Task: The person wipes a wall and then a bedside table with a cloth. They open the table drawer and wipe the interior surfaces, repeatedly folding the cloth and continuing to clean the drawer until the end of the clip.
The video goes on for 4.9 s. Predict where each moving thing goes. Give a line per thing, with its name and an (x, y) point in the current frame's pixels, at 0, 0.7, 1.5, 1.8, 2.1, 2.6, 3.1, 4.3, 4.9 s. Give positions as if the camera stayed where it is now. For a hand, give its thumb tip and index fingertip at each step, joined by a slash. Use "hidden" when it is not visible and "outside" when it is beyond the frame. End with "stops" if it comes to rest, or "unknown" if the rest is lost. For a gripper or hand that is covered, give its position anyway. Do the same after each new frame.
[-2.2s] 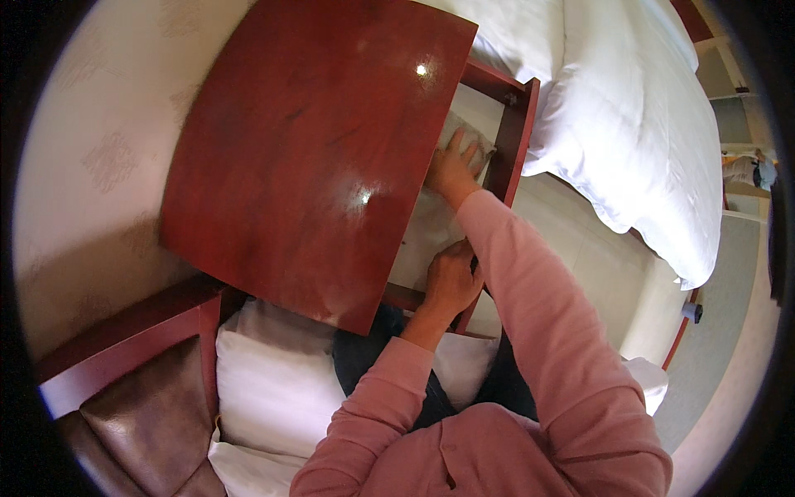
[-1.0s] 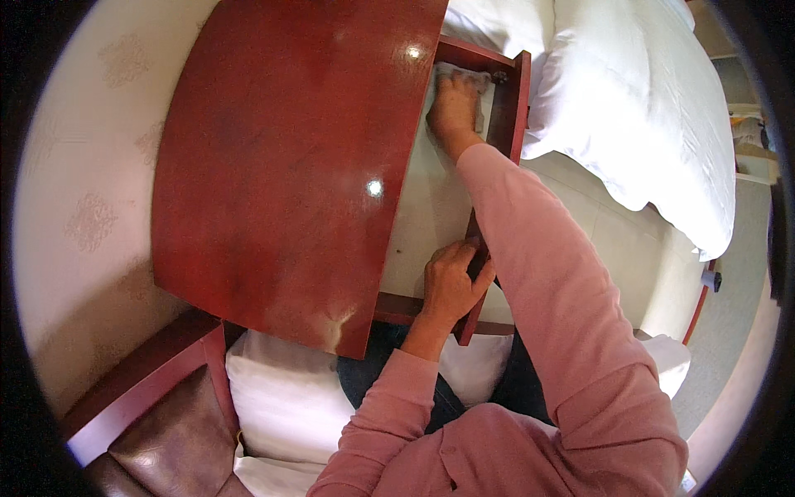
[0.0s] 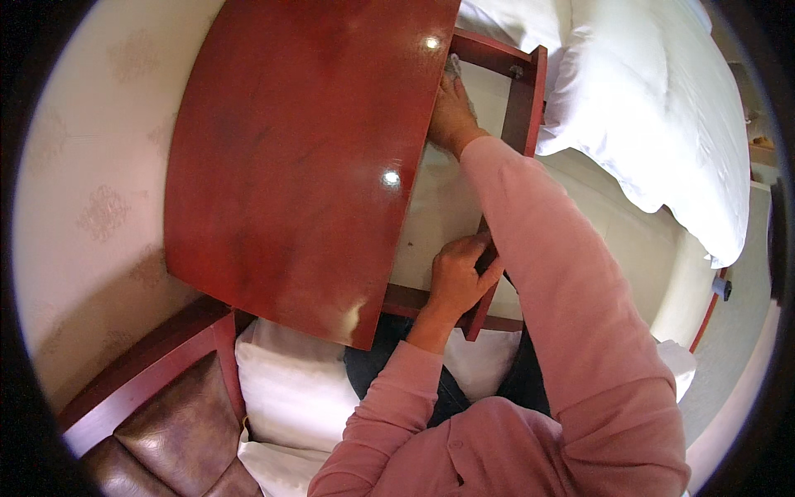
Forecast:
grey cleaning cloth: (452, 84) (486, 105) (461, 86) (447, 105) (428, 155) (423, 166) (425, 196) (461, 130) (469, 180)
left hand: (502, 259)/(490, 238) (504, 258)/(491, 238) (507, 259)/(490, 241) (507, 257)/(491, 240) (500, 256)/(488, 243) (495, 289)/(484, 271) (491, 267)/(478, 270) (500, 265)/(485, 270) (491, 274)/(477, 273)
right hand: (422, 102)/(412, 77) (467, 118)/(472, 96) (419, 93)/(407, 67) (397, 130)/(383, 111) (402, 182)/(381, 166) (442, 198)/(432, 191) (439, 230)/(410, 221) (465, 163)/(443, 139) (450, 209)/(449, 176)

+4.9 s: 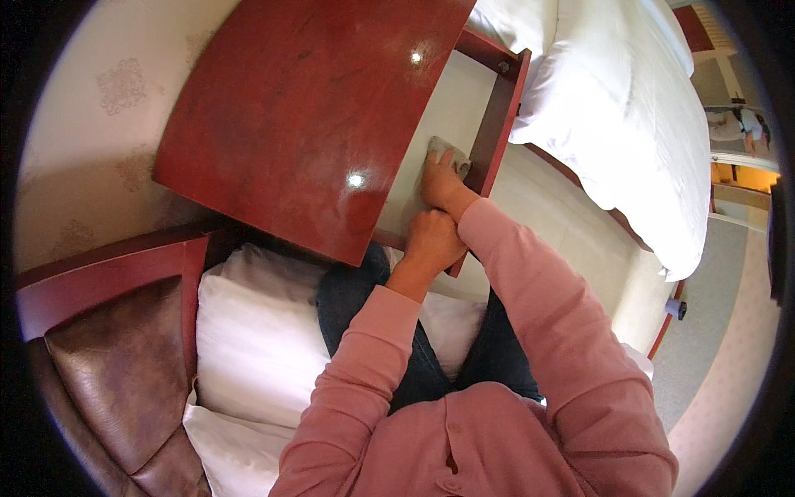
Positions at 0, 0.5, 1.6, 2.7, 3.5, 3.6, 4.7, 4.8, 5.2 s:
grey cleaning cloth: (447, 158) (470, 101) (416, 152) hidden (409, 218) (409, 217) (412, 182) (409, 192) (427, 128)
left hand: (466, 230)/(452, 230) (474, 236)/(449, 239) (469, 243)/(454, 231) (453, 247)/(454, 244) (454, 239)/(452, 243) (455, 241)/(453, 245) (460, 233)/(456, 236) stops
right hand: (427, 182)/(430, 153) (449, 125)/(452, 106) (432, 181)/(405, 175) (360, 173)/(357, 170) (432, 235)/(430, 232) (434, 233)/(433, 228) (416, 199)/(410, 195) (415, 203)/(407, 200) (424, 138)/(413, 125)

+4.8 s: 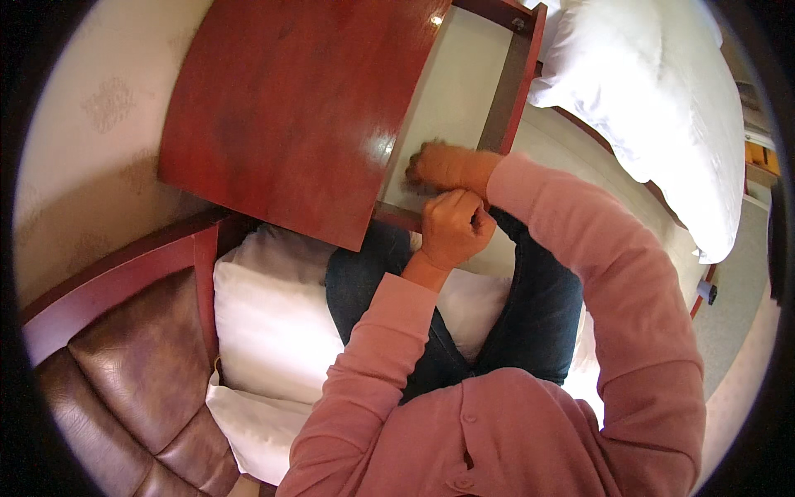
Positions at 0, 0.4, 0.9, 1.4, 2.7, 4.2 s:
grey cleaning cloth: (425, 162) (440, 93) (412, 198) (479, 205) (523, 302) (545, 278)
left hand: (477, 208)/(472, 213) (480, 209)/(476, 210) (473, 218)/(471, 219) (427, 252)/(431, 255) (518, 307)/(510, 286) (452, 279)/(448, 272)
right hand: (432, 173)/(424, 171) (438, 103)/(425, 90) (431, 203)/(424, 203) (473, 182)/(452, 173) (538, 291)/(523, 270) (657, 279)/(653, 281)

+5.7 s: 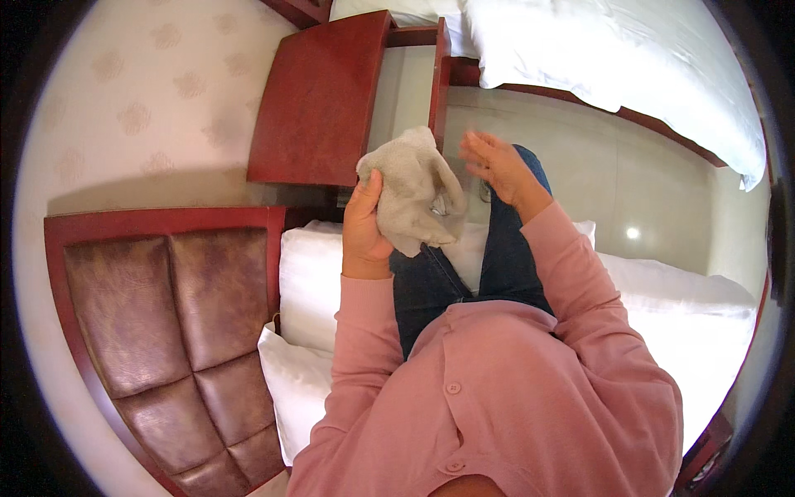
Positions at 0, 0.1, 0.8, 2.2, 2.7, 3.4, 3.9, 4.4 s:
grey cleaning cloth: (410, 189) (412, 186) (415, 163) (425, 181) (437, 174) (455, 181) (433, 155) (417, 101)
left hand: (372, 170)/(394, 154) (369, 169)/(391, 153) (357, 169)/(361, 159) (348, 174)/(337, 170) (404, 177)/(400, 168) (429, 181)/(430, 169) (418, 166)/(409, 158) (434, 145)/(421, 136)
right hand: (468, 130)/(460, 135) (469, 138)/(457, 145) (475, 141)/(469, 133) (481, 145)/(483, 143) (448, 158)/(442, 153) (471, 154)/(458, 144) (445, 133)/(440, 126) (420, 101)/(407, 86)

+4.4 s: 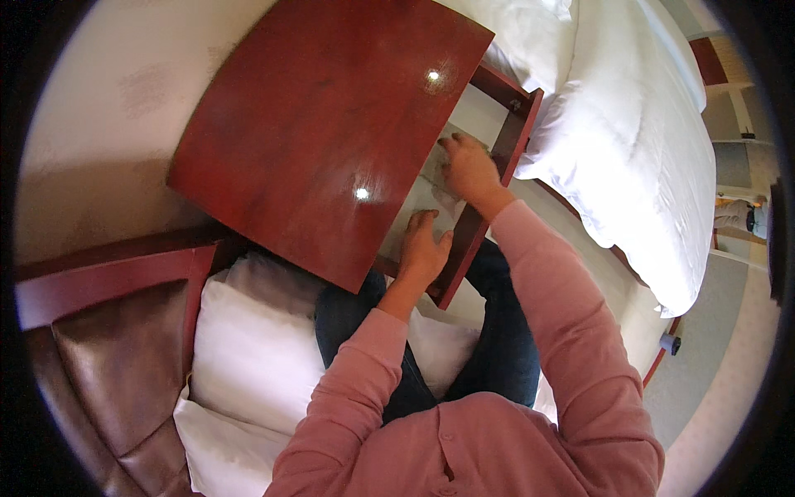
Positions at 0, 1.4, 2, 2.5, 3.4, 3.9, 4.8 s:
grey cleaning cloth: (447, 162) (428, 137) (435, 102) (425, 100) (407, 165) (396, 207) (441, 233)
left hand: (447, 232)/(432, 209) (443, 244)/(428, 213) (439, 251)/(418, 214) (440, 256)/(406, 206) (447, 254)/(430, 221) (459, 254)/(455, 236) (421, 230)/(416, 240)
right hand: (452, 166)/(445, 135) (397, 164)/(388, 139) (403, 114)/(402, 93) (395, 108)/(395, 90) (340, 157)/(333, 136) (365, 234)/(355, 217) (434, 281)/(423, 266)

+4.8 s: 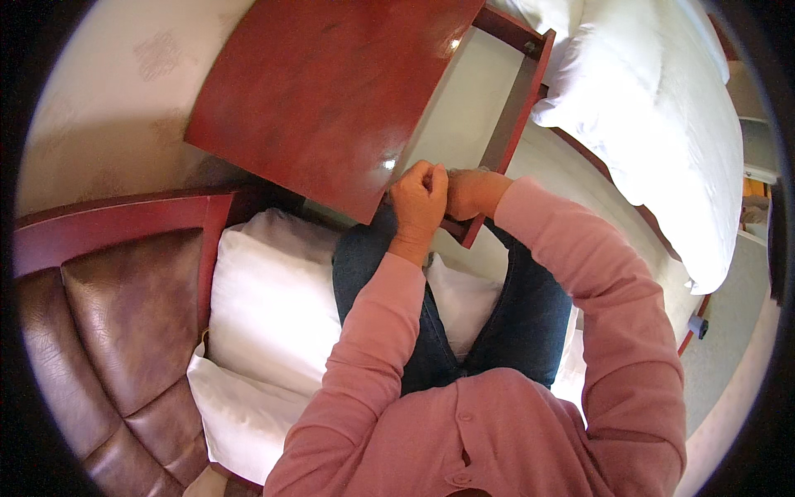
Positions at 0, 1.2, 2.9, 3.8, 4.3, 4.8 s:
grey cleaning cloth: (462, 176) (479, 88) (500, 65) (491, 73) (491, 79) (492, 70)
left hand: (438, 166)/(434, 178) (424, 142)/(411, 143) (438, 150)/(426, 146) (444, 154)/(433, 149) (447, 161)/(437, 151) (449, 159)/(436, 149)
right hand: (457, 226)/(445, 211) (466, 109)/(472, 80) (484, 83)/(496, 66) (485, 79)/(500, 73) (487, 68)/(514, 69) (483, 75)/(507, 62)

